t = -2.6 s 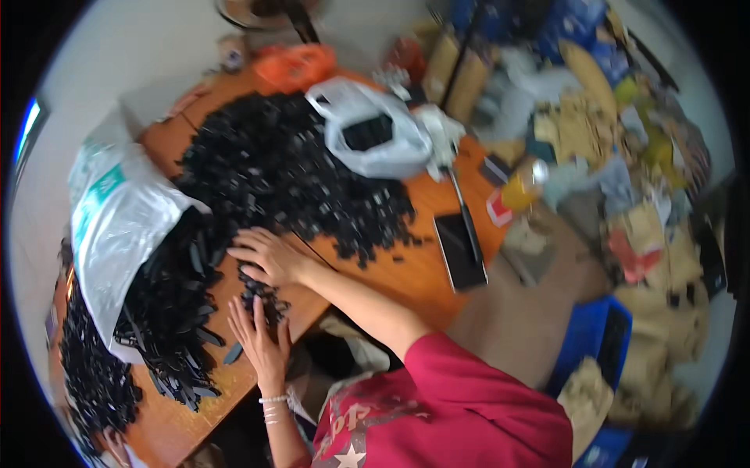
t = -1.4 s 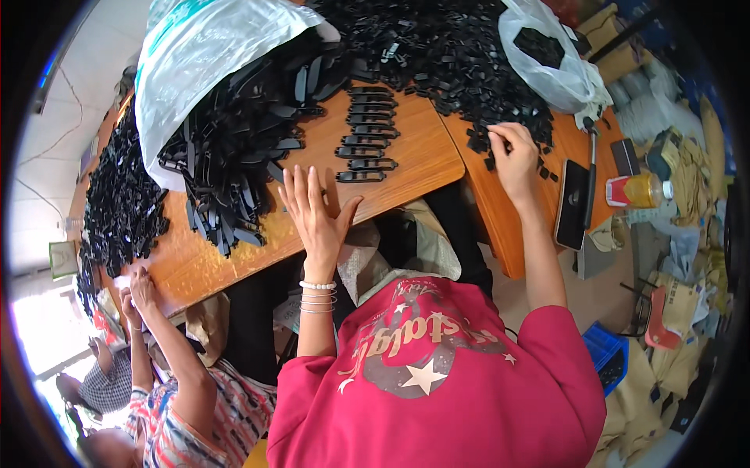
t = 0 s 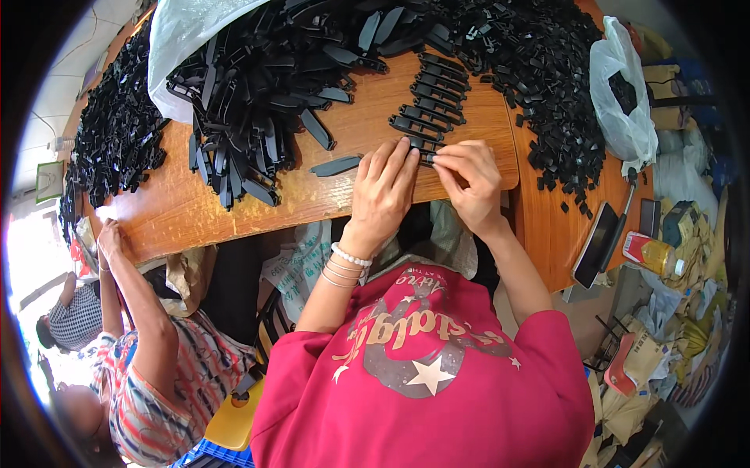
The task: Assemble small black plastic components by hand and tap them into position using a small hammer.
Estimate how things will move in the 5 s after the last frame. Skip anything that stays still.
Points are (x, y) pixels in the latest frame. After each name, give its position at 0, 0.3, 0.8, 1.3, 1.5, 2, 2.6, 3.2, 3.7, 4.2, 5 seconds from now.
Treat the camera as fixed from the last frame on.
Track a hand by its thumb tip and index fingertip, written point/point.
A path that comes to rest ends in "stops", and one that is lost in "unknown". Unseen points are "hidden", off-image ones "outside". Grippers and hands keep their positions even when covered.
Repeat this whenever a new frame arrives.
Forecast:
left hand: (408, 173)/(414, 149) (411, 172)/(416, 149) (419, 170)/(411, 123) (424, 171)/(409, 128) (425, 173)/(409, 129) (422, 172)/(411, 139) (423, 171)/(413, 140) unknown
right hand: (440, 164)/(442, 160) (440, 167)/(441, 161) (530, 110)/(531, 106) (500, 95)/(505, 94) (501, 101)/(505, 94) (466, 131)/(469, 123) (448, 159)/(449, 153) (540, 137)/(542, 134) (541, 112)/(549, 97) (445, 133)/(448, 121) (470, 135)/(472, 132)

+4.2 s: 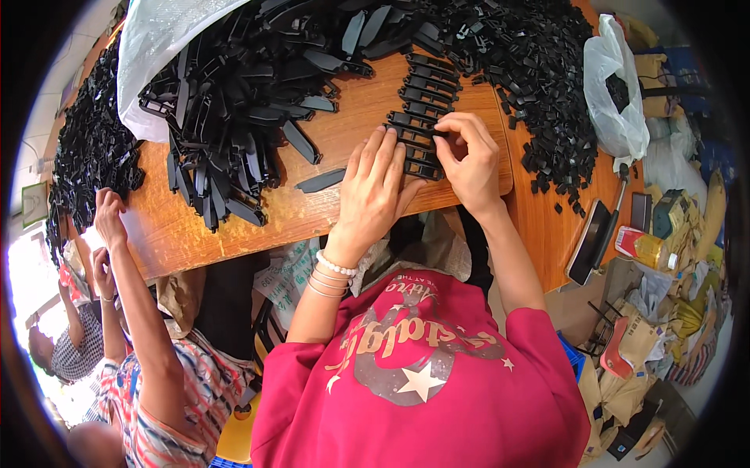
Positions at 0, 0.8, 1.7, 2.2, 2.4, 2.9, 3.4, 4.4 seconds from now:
left hand: (417, 181)/(403, 143) (414, 183)/(397, 146) (416, 183)/(400, 145) (439, 181)/(406, 130) (440, 182)/(406, 131) (440, 179)/(407, 129) (440, 179)/(406, 130) (434, 180)/(404, 130)
right hand: (436, 139)/(439, 126) (462, 140)/(465, 137) (493, 145)/(486, 132) (448, 129)/(450, 122) (435, 129)/(433, 122) (434, 131)/(435, 121) (433, 132)/(433, 125) (540, 146)/(548, 138)

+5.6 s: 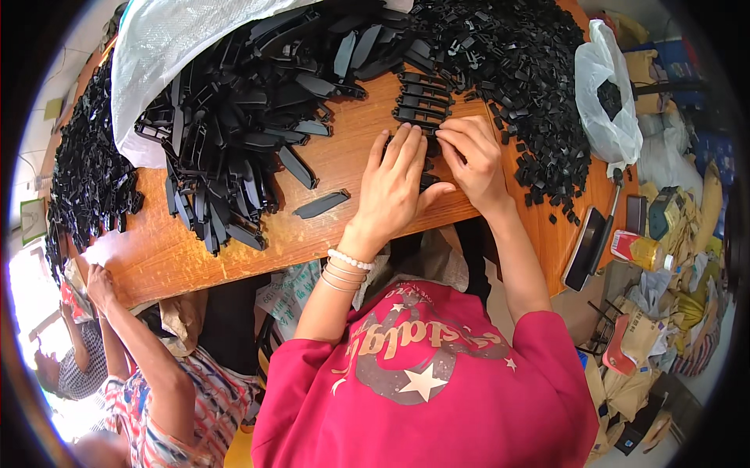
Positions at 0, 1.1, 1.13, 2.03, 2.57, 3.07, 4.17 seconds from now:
right hand: (444, 141)/(443, 133) (468, 110)/(474, 104) (461, 112)/(466, 108) (438, 119)/(440, 117) (439, 120)/(441, 118) (440, 119)/(444, 116) (433, 112)/(441, 118)

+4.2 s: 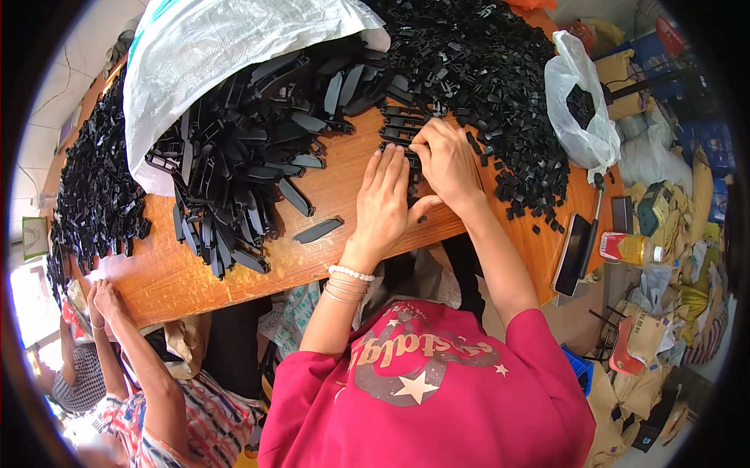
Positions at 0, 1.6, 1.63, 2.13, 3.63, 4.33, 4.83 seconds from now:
left hand: (436, 197)/(405, 159) (429, 172)/(404, 143) (429, 172)/(404, 143) (429, 163)/(406, 137) (428, 164)/(409, 141) (428, 149)/(404, 122) (429, 150)/(404, 122)
right hand: (415, 142)/(422, 147) (423, 148)/(418, 139) (430, 143)/(425, 136) (460, 157)/(453, 142) (438, 96)/(435, 92) (429, 121)/(430, 108) (427, 111)/(420, 100)

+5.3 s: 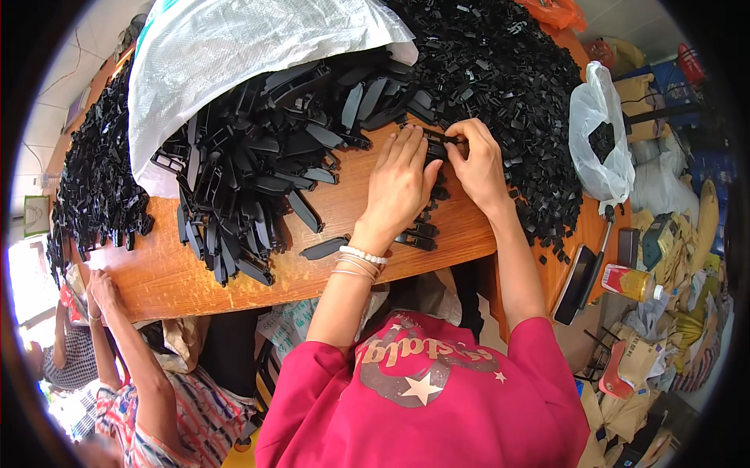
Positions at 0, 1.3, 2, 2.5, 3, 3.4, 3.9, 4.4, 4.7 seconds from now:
long black plastic piece: (325, 248) (325, 248) (325, 248) (329, 249) (412, 275) (468, 294) (464, 262) (463, 246) (462, 236)
black plastic housing: (416, 242) (416, 242) (427, 254) (423, 251) (423, 251) (423, 251) (421, 252) (426, 254) hidden
black plastic housing: (437, 136) hidden hidden (405, 149) stops
left hand: (436, 162)/(425, 137) (417, 149)/(422, 125) (414, 159)/(411, 136) (345, 229)/(333, 211) (409, 282)/(405, 259) (438, 297)/(427, 279) (420, 268)/(422, 258) stops
right hand: (450, 141)/(452, 134) (422, 211)/(432, 189) (419, 248)/(440, 220) (472, 207)/(490, 185) (452, 261)/(426, 241) (515, 242)/(479, 265) (505, 236)/(463, 261) (501, 220)/(462, 248) (507, 208)/(464, 241)

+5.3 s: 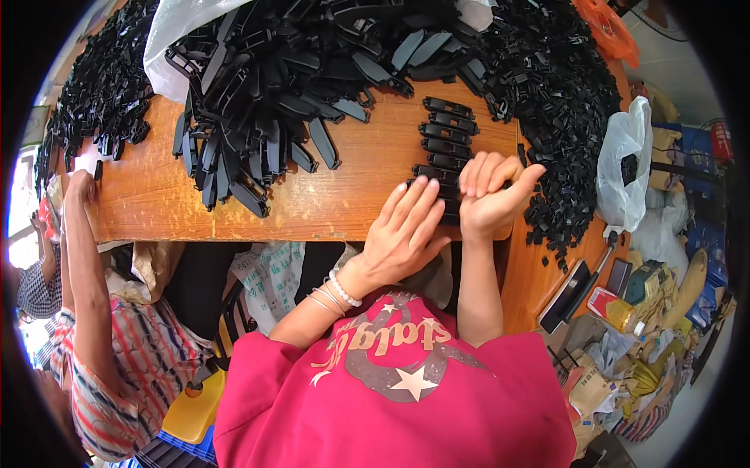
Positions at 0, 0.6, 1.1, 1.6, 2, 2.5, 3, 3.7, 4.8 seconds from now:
left hand: (440, 235)/(440, 203) (453, 233)/(445, 172) (452, 232)/(445, 168) (452, 230)/(443, 169) (452, 235)/(443, 170) (454, 235)/(445, 170) (457, 234)/(445, 170) (469, 234)/(451, 152) (474, 208)/(448, 127)
right hand: (541, 165)/(493, 189) (549, 158)/(496, 178) (546, 144)/(502, 169) (551, 151)/(505, 174) (541, 136)/(499, 165) (533, 117)/(494, 150) (536, 122)/(492, 152) (531, 99)/(491, 133) (540, 82)/(505, 112)

